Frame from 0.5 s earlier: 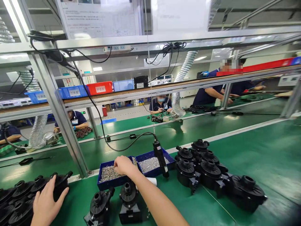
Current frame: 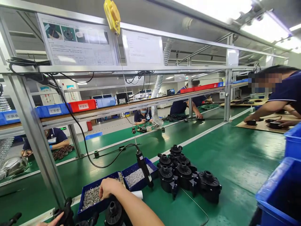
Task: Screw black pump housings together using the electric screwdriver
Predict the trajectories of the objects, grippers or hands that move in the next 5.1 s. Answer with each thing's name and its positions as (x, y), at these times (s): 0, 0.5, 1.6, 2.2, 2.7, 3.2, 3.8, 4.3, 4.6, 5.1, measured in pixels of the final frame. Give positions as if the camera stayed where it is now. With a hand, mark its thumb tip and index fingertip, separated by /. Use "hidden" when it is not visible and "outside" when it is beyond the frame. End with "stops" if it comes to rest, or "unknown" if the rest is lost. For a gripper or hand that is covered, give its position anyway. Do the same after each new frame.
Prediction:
black pump housing: (45, 223) (69, 219) outside stops
right hand: (105, 200)/(101, 200) (97, 181)/(100, 180) (74, 212)/(78, 210) (72, 211)/(79, 210) (73, 223)/(75, 220) outside/(70, 214) (76, 225)/(69, 211) outside/(65, 212) outside outside

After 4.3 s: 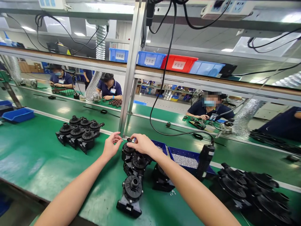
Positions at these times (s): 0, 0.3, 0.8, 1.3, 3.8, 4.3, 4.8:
left hand: (122, 140)/(120, 134) (118, 144)/(120, 135) (117, 148)/(121, 142) (117, 149)/(121, 147) unknown
right hand: (127, 147)/(129, 141) (126, 151)/(122, 148) (127, 151)/(123, 147) (127, 150)/(123, 146) (156, 147)/(153, 143) unknown

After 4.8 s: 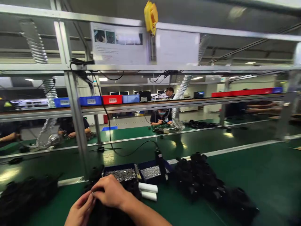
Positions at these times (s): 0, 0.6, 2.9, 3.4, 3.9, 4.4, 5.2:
pinch of small silver screws: (92, 192) (92, 191) (119, 214) outside outside outside outside
right hand: (94, 196)/(88, 193) (92, 190)/(88, 194) (118, 213)/(118, 213) (120, 224)/outside outside outside (122, 223)/(122, 224)

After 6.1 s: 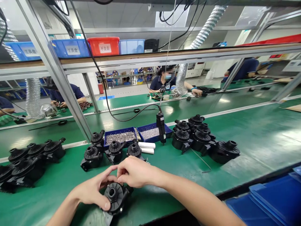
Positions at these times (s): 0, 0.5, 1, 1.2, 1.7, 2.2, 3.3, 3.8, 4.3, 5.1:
black pump housing: (114, 196) (114, 198) (113, 197) (115, 194) (120, 187) stops
black pump housing: (54, 149) (54, 149) (54, 149) (54, 149) (52, 152) (65, 161) (100, 177) stops
pinch of small silver screws: hidden hidden hidden hidden (129, 166) (120, 165) (94, 163) hidden hidden hidden
left hand: (105, 210)/(119, 167) (107, 210)/(119, 165) (109, 205)/(118, 166) (114, 201)/(119, 164) (56, 146)/(49, 140) (68, 152)/(62, 154) (96, 164)/(97, 163) (93, 169)/(95, 168) (93, 170)/(100, 163) (95, 169)/(101, 165)
right hand: (119, 180)/(118, 183) (121, 180)/(119, 183) (121, 177)/(119, 182) (124, 170)/(121, 173) (130, 163)/(130, 168) (121, 163)/(119, 162) (97, 161)/(92, 160) (113, 172)/(106, 154) (113, 172)/(107, 153) (119, 143)/(120, 141)

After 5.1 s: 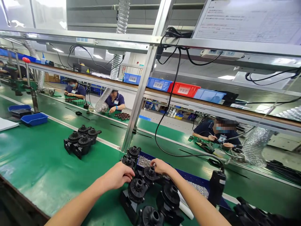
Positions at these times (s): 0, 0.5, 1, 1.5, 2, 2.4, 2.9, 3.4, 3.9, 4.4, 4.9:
black pump housing: (84, 146) (84, 146) (84, 146) (84, 146) (84, 146) (84, 146) (83, 143) (83, 165) (91, 191) stops
black pump housing: (93, 135) (93, 135) (93, 135) (93, 135) (93, 135) (93, 135) (92, 136) (88, 173) (104, 200) (109, 201) (116, 204)
pinch of small silver screws: hidden hidden (137, 170) hidden hidden hidden hidden hidden hidden hidden (149, 185)
left hand: (129, 181)/(135, 181) (135, 168)/(136, 168) (137, 171)/(137, 172) (129, 194)/(133, 181) (134, 189)/(135, 178) (123, 152)/(116, 149) (91, 139)/(85, 135) (93, 163)/(90, 157) (87, 209)/(92, 184) unknown
right hand: (149, 169)/(151, 168) (152, 156)/(155, 162) (139, 171)/(136, 175) (151, 173)/(147, 175) (146, 177)/(140, 168) (147, 181)/(137, 171) (137, 195)/(134, 181) (158, 161)/(156, 161) (150, 167)/(151, 166) (152, 159)/(154, 160) (151, 186)/(148, 181)

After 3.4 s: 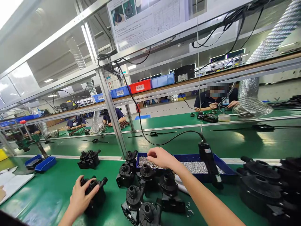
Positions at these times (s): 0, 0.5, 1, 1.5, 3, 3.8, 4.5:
black pump housing: (87, 188) (94, 207) stops
black pump housing: (97, 193) (114, 213) (111, 211) (105, 209) (112, 213) stops
pinch of small silver screws: hidden hidden hidden (131, 183) (116, 211) outside hidden
left hand: (95, 183)/(94, 178) outside/(94, 201) unknown
right hand: (147, 157)/(147, 158) (151, 165)/(153, 164) (148, 156)/(151, 157) (128, 182)/(134, 179) (119, 209)/(113, 200) outside/(105, 214) (126, 208)/(112, 183)

